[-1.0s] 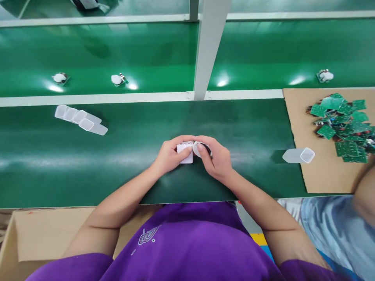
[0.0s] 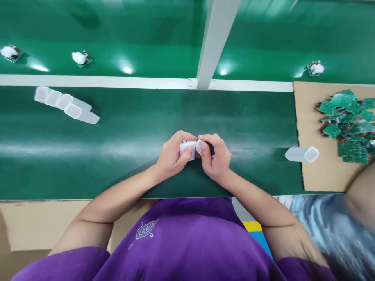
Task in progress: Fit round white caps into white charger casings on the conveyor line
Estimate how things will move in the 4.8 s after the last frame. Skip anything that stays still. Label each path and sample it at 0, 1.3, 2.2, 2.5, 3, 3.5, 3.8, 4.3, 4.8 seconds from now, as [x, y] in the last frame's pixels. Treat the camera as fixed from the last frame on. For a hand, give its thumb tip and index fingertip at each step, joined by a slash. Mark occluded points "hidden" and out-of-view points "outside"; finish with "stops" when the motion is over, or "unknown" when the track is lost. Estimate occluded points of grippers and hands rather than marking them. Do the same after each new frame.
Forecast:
white tape roll: [204, 148] [202, 145] [203, 132] [198, 136] [235, 127] [259, 140] [259, 140] [212, 132] [193, 150]
white charger casing: [187, 150] [186, 148] [146, 101] [127, 48] hidden [258, 135] [257, 135] [140, 43] [54, 59]
left hand: [192, 145]/[194, 140] [191, 141]/[189, 137] [152, 98]/[140, 79] [133, 60]/[128, 45] [225, 103]/[218, 88] [241, 134]/[227, 111] [244, 140]/[230, 112] [146, 50]/[129, 39] [96, 68]/[81, 61]
right hand: [204, 144]/[199, 139] [201, 141]/[194, 137] [202, 125]/[195, 123] [196, 131]/[189, 129] [234, 115]/[226, 111] [252, 129]/[239, 119] [251, 130]/[241, 121] [202, 128]/[201, 124] [184, 148]/[180, 149]

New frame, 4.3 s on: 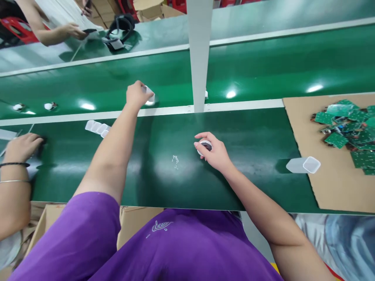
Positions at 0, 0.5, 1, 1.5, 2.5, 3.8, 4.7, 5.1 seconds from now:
white tape roll: [204, 146] [192, 163] hidden hidden [214, 155] hidden [189, 178] [190, 178]
white charger casing: [149, 94] [105, 108] stops
white charger casing: [105, 134] [105, 134] [109, 137] [131, 134] [189, 144] [182, 142] [171, 142] [171, 143]
left hand: [157, 92]/[147, 87] [125, 107]/[117, 103] [114, 142]/[114, 132] [129, 135]/[130, 130] [197, 155]/[185, 142] [191, 150]/[178, 139] [176, 142]/[175, 132] [177, 143]/[176, 135]
right hand: [195, 142]/[196, 140] [185, 161]/[181, 162] [184, 169]/[184, 174] [178, 171]/[177, 174] [202, 141]/[194, 143] [195, 148]/[186, 139] [184, 163]/[173, 142] [184, 164]/[173, 145]

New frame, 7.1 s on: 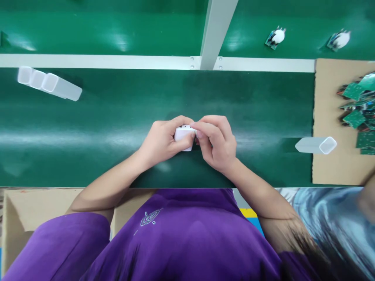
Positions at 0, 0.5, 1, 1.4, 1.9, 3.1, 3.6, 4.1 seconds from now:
white tape roll: [199, 137] [202, 134] [203, 139] [211, 127] [202, 135] [193, 140] [195, 144] [197, 148]
white charger casing: [185, 137] [180, 135] [182, 140] [189, 143] [191, 140] [40, 4] stops
left hand: [192, 132]/[195, 128] [191, 134]/[195, 125] [195, 137]/[194, 131] [196, 131]/[192, 124] [193, 134]/[191, 129] [82, 23]/[51, 10] unknown
right hand: [201, 131]/[191, 127] [204, 128]/[194, 126] [202, 131]/[192, 128] [207, 120]/[204, 113] [200, 129]/[191, 124] [182, 136]/[178, 136] [174, 144]/[175, 145] [181, 131]/[181, 131]

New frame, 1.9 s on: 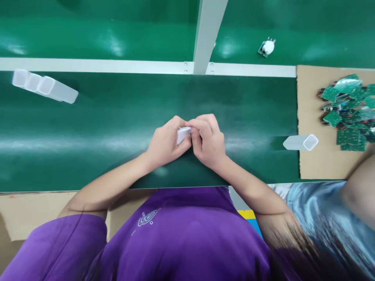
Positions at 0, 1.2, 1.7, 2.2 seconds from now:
white tape roll: [196, 134] [189, 141] [190, 144] [192, 147]
white charger casing: [183, 134] [49, 16] stops
white charger casing: [58, 91] [58, 91] [68, 90] [96, 89]
left hand: [188, 134]/[186, 129] [81, 31]/[52, 18] unknown
right hand: [194, 128]/[186, 124] [177, 137]/[174, 137] [170, 145]/[171, 145] [177, 131]/[176, 131]

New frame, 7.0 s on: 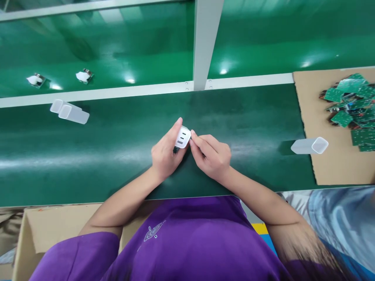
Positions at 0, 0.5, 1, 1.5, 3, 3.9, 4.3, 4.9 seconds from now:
white tape roll: hidden [198, 168] [208, 170] [210, 170] [197, 144] [198, 147] [201, 141] [197, 142]
white charger casing: [183, 137] [171, 133] [172, 135] [173, 137] [181, 146] [183, 150] [181, 148] [181, 148]
left hand: [186, 141]/[181, 122] [177, 135]/[177, 118] [177, 135]/[178, 123] [178, 137]/[179, 128] [191, 142]/[190, 136] [190, 148]/[188, 142] [189, 143]/[186, 133] [191, 144]/[182, 137]
right hand: [194, 141]/[185, 134] [188, 150]/[177, 130] [193, 154]/[175, 134] [195, 156]/[175, 138] [194, 139]/[188, 137] [195, 141]/[189, 139] [200, 134]/[192, 132] [195, 136]/[188, 134]

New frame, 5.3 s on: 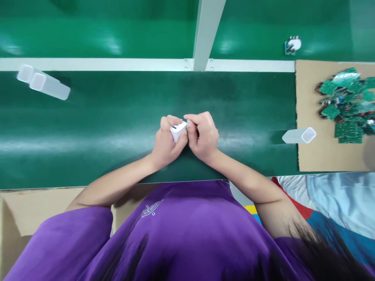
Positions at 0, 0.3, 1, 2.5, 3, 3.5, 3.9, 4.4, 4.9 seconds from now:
white tape roll: [193, 129] [205, 118] hidden hidden hidden [224, 133] [198, 142] hidden hidden
white charger casing: [179, 130] [171, 133] [105, 77] hidden hidden hidden hidden hidden hidden
white charger casing: [50, 87] [50, 87] [50, 87] [50, 87] [50, 87] [50, 87] [46, 85] [35, 81] [157, 94]
left hand: [187, 132]/[176, 124] [177, 112]/[175, 112] [116, 77]/[129, 75] unknown
right hand: [190, 123]/[182, 120] [209, 97]/[196, 110] [152, 72]/[142, 65] unknown

